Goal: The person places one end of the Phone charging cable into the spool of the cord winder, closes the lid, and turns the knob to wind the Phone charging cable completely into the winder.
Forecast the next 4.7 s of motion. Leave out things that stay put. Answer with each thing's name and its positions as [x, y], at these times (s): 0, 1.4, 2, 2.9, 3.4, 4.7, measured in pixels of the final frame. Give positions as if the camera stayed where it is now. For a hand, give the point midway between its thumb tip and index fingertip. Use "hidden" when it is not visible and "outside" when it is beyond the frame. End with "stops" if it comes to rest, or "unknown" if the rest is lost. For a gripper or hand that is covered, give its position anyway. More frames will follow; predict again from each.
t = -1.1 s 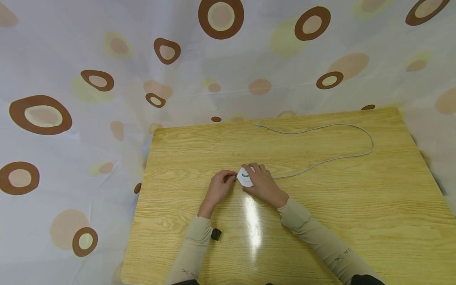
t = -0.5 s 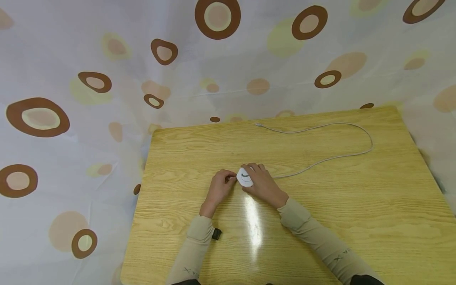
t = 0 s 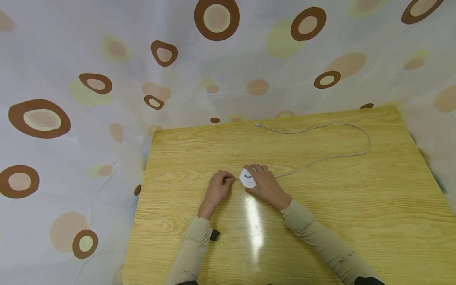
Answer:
white phone charging cable: [363, 153] [355, 158] [356, 159] [345, 171] [342, 174] [341, 174]

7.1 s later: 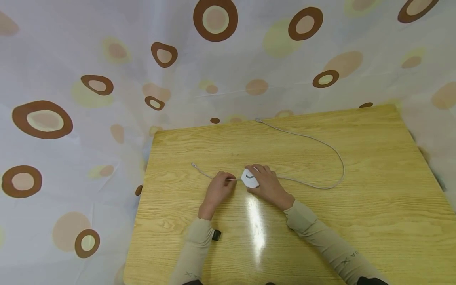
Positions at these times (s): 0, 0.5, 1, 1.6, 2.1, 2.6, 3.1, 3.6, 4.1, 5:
white hexagonal cord winder: [251, 177] [251, 178] [252, 178] [253, 179] [254, 178] [255, 178] [255, 179] [259, 178] [260, 179] [267, 172]
white phone charging cable: [323, 188] [322, 189] [316, 192] [311, 192] [311, 193] [312, 192] [310, 192] [308, 192] [309, 192] [317, 190]
right hand: [251, 176] [251, 176] [251, 177] [253, 177] [254, 176] [255, 177] [255, 177] [260, 177] [261, 177] [266, 171]

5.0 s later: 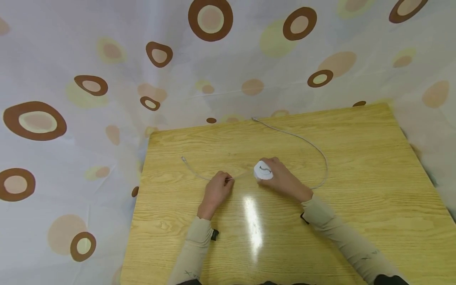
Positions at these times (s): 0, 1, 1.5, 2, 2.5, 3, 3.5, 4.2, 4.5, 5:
white hexagonal cord winder: [264, 171] [280, 156] [290, 154] [293, 148] [294, 142] [295, 141] [297, 141] [309, 134] [312, 133] [315, 133]
white phone charging cable: [313, 188] [330, 162] [317, 144] [277, 142] [316, 162] [310, 160] [312, 160] [320, 152] [324, 151] [327, 150]
left hand: [238, 178] [231, 169] [228, 168] [230, 164] [240, 156] [252, 145] [262, 137] [252, 150] [249, 152] [245, 157]
right hand: [263, 170] [277, 156] [286, 153] [290, 144] [293, 138] [294, 136] [296, 137] [309, 128] [313, 127] [316, 128]

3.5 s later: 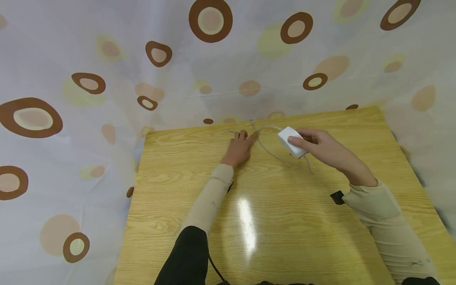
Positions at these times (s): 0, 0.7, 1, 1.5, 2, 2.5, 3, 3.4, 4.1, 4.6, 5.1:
white hexagonal cord winder: [294, 142] [304, 135] [307, 134] [311, 134] [316, 134] [323, 132] [333, 130] [333, 136] [331, 138] [332, 135] [333, 133]
white phone charging cable: [307, 160] [315, 153] [319, 151] [321, 151] [327, 151] [332, 150] [343, 148] [344, 151] [341, 153] [342, 150] [342, 149]
left hand: [258, 138] [248, 150] [245, 153] [242, 158] [245, 170] [239, 177] [234, 168] [226, 164] [221, 163] [226, 167] [227, 173]
right hand: [292, 137] [305, 129] [309, 128] [311, 129] [315, 129] [323, 127] [331, 127] [332, 130] [329, 133] [330, 130] [330, 128]

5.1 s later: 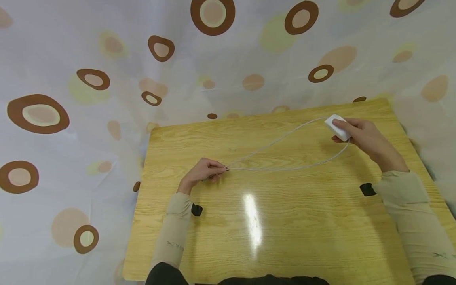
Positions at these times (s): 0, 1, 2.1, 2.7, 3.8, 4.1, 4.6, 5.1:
white hexagonal cord winder: [338, 127] [339, 128] [336, 133] [331, 139] [322, 143] [327, 139] [340, 127] [342, 127]
white phone charging cable: [348, 143] [349, 143] [345, 149] [341, 153] [331, 156] [336, 153] [349, 142] [351, 141]
left hand: [231, 169] [225, 160] [218, 154] [213, 156] [206, 159] [211, 159] [219, 165] [223, 172]
right hand: [336, 122] [338, 122] [333, 128] [329, 133] [319, 138] [325, 133] [338, 124] [338, 123]

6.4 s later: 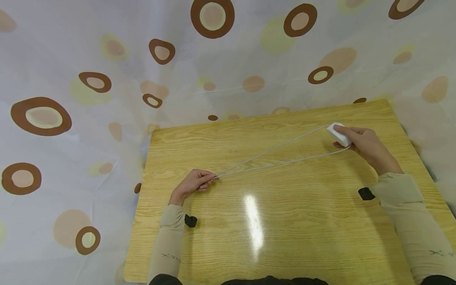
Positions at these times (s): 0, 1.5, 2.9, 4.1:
white hexagonal cord winder: [340, 135] [328, 149] [315, 158] [299, 165]
white phone charging cable: [348, 147] [334, 162] [319, 173] [305, 179]
left hand: [222, 176] [215, 160] [211, 157] [257, 160]
right hand: [337, 130] [327, 144] [319, 150] [304, 155]

